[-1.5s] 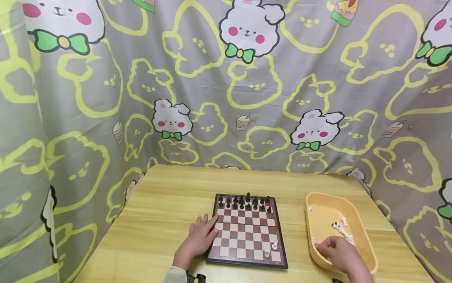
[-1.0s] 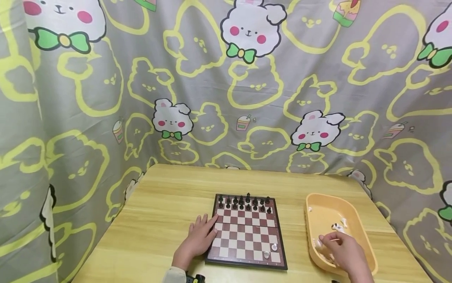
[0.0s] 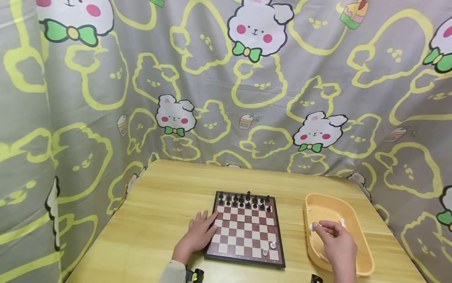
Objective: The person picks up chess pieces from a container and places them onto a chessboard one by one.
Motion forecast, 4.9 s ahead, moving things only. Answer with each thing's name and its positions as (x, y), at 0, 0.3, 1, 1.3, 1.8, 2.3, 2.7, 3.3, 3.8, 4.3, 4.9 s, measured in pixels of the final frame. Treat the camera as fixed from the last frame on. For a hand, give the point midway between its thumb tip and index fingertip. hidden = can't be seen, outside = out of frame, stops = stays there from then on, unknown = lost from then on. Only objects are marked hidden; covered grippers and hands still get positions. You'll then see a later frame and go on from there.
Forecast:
white chess piece: (314, 227) (308, 218) (294, 226) (291, 227) (293, 224) (277, 221) (276, 222) (274, 222) (273, 224) (269, 231) (268, 232)
right hand: (318, 224) (313, 219) (298, 224) (295, 225) (296, 220) (282, 218) (281, 219) (279, 219) (275, 221) (272, 228) (271, 229)

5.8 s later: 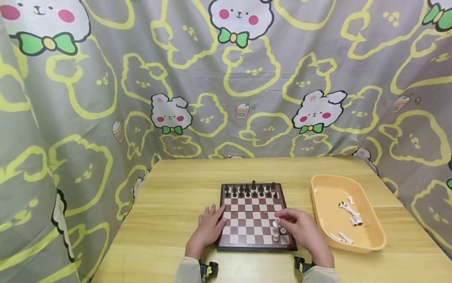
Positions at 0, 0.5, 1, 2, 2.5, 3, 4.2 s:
white chess piece: (276, 223) (275, 223) (275, 223) (275, 221) (267, 231) (265, 236) (265, 237)
right hand: (277, 221) (276, 221) (276, 221) (276, 217) (267, 228) (265, 236) (266, 233)

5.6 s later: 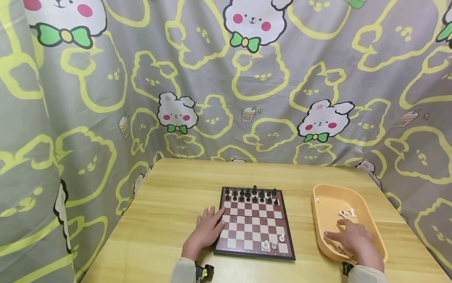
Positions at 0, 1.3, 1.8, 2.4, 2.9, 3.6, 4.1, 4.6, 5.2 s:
tall white chess piece: hidden (341, 231) (341, 230) (340, 230) (339, 230) (340, 230) (341, 229) (338, 225) (334, 219)

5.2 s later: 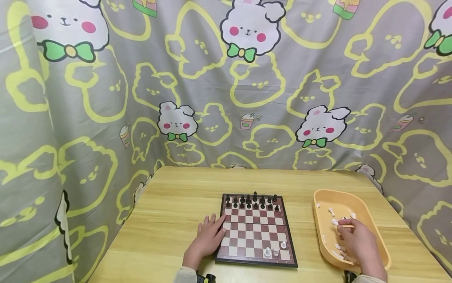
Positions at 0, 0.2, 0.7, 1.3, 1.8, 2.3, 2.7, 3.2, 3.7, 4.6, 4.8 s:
tall white chess piece: (335, 223) (335, 223) (334, 223) (333, 218) (327, 208) (310, 210) (305, 212) (299, 212) (293, 216) stops
right hand: (341, 226) (341, 226) (340, 225) (338, 219) (333, 211) (316, 211) (309, 212) (302, 214) (296, 216) stops

